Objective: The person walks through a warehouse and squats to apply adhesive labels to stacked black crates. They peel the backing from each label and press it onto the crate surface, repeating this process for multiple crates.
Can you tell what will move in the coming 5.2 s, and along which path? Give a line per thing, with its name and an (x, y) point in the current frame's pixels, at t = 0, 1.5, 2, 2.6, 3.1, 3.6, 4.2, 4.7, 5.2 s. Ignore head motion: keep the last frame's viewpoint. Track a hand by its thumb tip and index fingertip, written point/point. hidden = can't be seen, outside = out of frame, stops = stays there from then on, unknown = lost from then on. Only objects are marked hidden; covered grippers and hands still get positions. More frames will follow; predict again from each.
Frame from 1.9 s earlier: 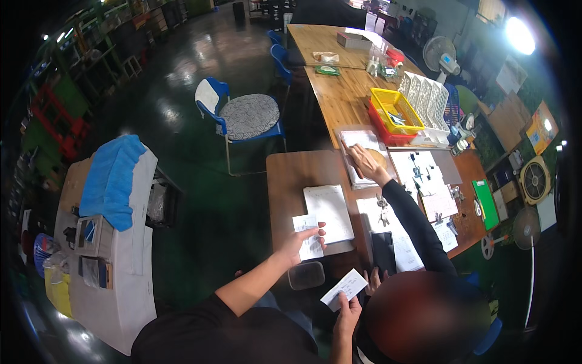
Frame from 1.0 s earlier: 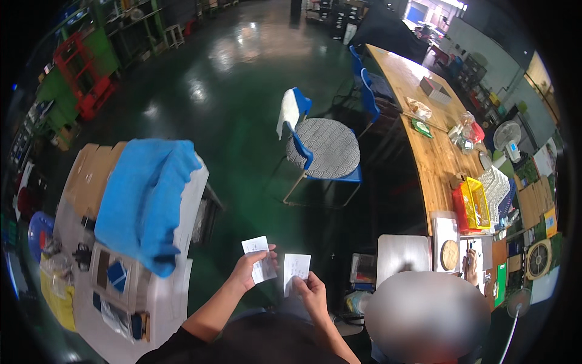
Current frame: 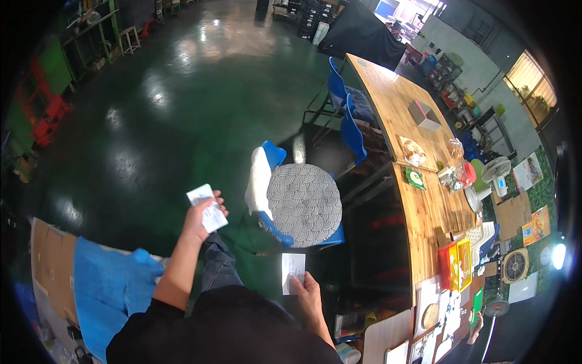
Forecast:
stack of white labels: (207, 207) hidden (265, 9) (275, 1) outside outside outside (313, 2) (302, 3)
white paper label: (293, 273) (244, 21) (270, 10) (280, 0) outside outside outside hidden hidden
left hand: (212, 199)/(218, 192) (239, 25)/(248, 24) (265, 9)/(267, 10) (276, 0)/(276, 1) outside outside outside (312, 2)/(313, 3) (302, 3)/(302, 4)
right hand: (293, 277)/(291, 278) (245, 20)/(243, 23) (271, 9)/(269, 11) outside/(279, 1) outside outside outside (310, 4)/(310, 6) (300, 14)/(300, 16)

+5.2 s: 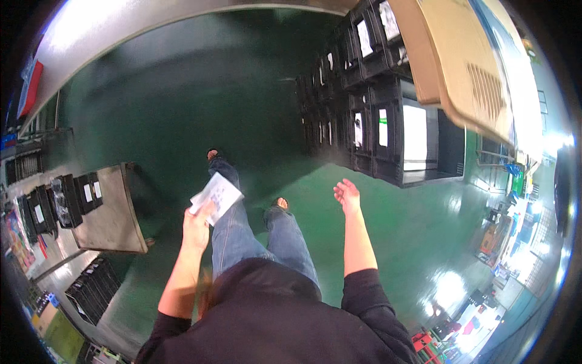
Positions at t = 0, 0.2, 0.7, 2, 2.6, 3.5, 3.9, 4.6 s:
stack of white labels: (218, 197) (249, 236) (248, 271) (198, 356) (174, 361) (135, 356) (122, 332) (126, 322)
left hand: (210, 203)/(212, 195) (243, 242)/(244, 236) (242, 272)/(242, 268) (199, 358)/(199, 355) (176, 363)/(176, 360) (131, 357)/(132, 354) (120, 334)/(120, 331) (125, 325)/(124, 322)
right hand: (340, 182)/(341, 180) (337, 188)/(337, 182) (325, 157)/(322, 149) (169, 330)/(170, 327) (158, 351)/(156, 350) (137, 363)/(141, 363) (146, 345)/(146, 343) (140, 335)/(139, 332)

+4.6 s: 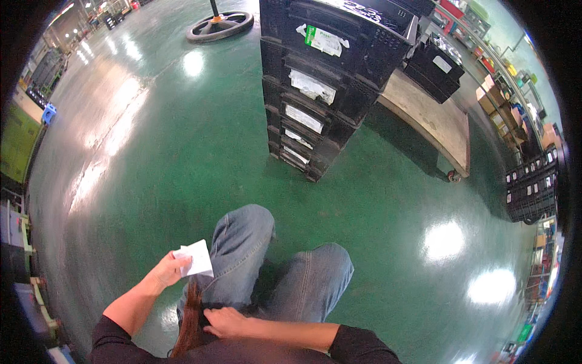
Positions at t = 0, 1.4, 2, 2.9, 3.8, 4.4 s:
stack of white labels: (194, 258) (282, 178) (274, 194) (278, 216) (286, 211) (286, 211)
white paper label: hidden (268, 104) (317, 220) (317, 214) stops
left hand: (190, 260)/(195, 253) (279, 172)/(287, 170) (274, 192)/(274, 192) (277, 211)/(275, 211) (300, 178)/(305, 176) (302, 179)/(306, 173)
right hand: (205, 328)/(211, 317) (307, 172)/(306, 179) (323, 236)/(324, 240) (288, 219)/(293, 217) (322, 179)/(315, 184) (312, 178)/(309, 180)

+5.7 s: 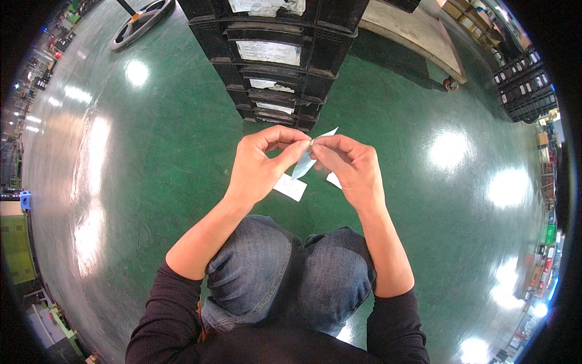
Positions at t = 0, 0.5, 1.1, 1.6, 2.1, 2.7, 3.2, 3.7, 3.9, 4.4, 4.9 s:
handwritten white adhesive label: (312, 153) (318, 146) (319, 145) (318, 147) (299, 139) (245, 130) (174, 98) (159, 91) (152, 71) (192, 25) outside
pale blue label backing sheet: hidden hidden hidden hidden (291, 158) (313, 167) stops
left hand: (305, 145)/(305, 141) (304, 147)/(307, 141) (306, 149)/(307, 142) (305, 153)/(304, 144) (282, 133)/(284, 131) (229, 129)/(234, 129) (170, 120)/(164, 111) (180, 116)/(170, 108) (155, 105)/(132, 96) (143, 51)/(149, 46) outside
right hand: (317, 149)/(313, 145) (319, 150)/(317, 147) (318, 152)/(318, 150) (318, 155)/(318, 151) (317, 157)/(316, 154) (323, 177)/(328, 177) (169, 97)/(189, 104) (180, 97)/(192, 94) (188, 76)/(194, 69) (243, 40)/(255, 36) outside

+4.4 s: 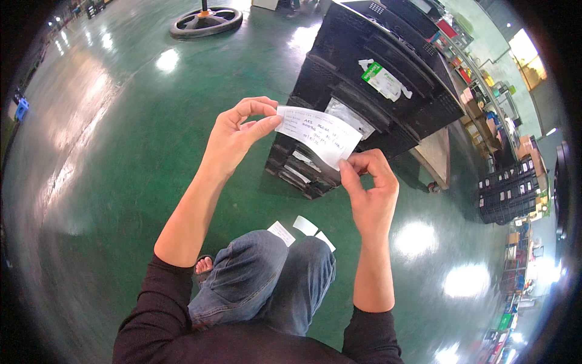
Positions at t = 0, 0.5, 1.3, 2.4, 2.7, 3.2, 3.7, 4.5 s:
handwritten white adhesive label: (318, 133) (372, 92) (377, 85) (377, 83) (377, 81) (378, 83) (379, 81) hidden
left hand: (276, 120)/(275, 114) (344, 78)/(335, 75) (347, 69)/(343, 64) (349, 66)/(325, 58) (368, 69)/(306, 5) (359, 59)/outside (346, 75)/outside (294, 128)/(275, 74)
right hand: (342, 165)/(348, 166) (392, 118)/(398, 124) (395, 108)/(398, 119) (394, 110)/(408, 121) (395, 98)/(468, 133) (400, 93)/(469, 123) (393, 104)/(448, 73) (380, 154)/(415, 155)

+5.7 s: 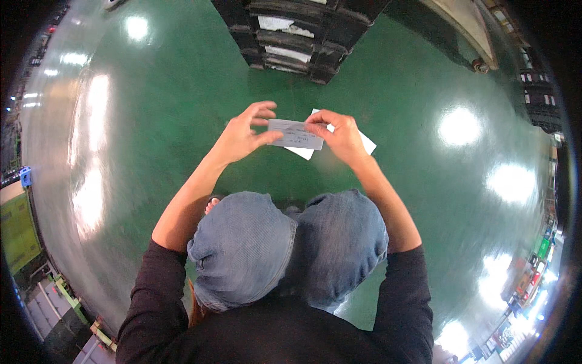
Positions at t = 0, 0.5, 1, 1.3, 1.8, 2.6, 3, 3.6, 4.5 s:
handwritten white adhesive label: (296, 134) (287, 57) (303, 68) (300, 76) (290, 67) (304, 59) (306, 52) stops
left hand: (275, 131)/(272, 111) (255, 62)/(249, 53) (288, 57)/(293, 42) (282, 62)/(285, 55) (277, 55)/(278, 55) (281, 65)/(281, 52) (279, 67)/(279, 57) (278, 68)/(279, 56) (275, 69)/(278, 60)
right hand: (310, 131)/(309, 124) (332, 81)/(334, 86) (305, 60)/(298, 60) (304, 62)/(300, 65) (300, 63)/(291, 60) (301, 66)/(296, 62) (299, 68)/(298, 63) (303, 66)/(298, 63) (301, 72)/(294, 67)

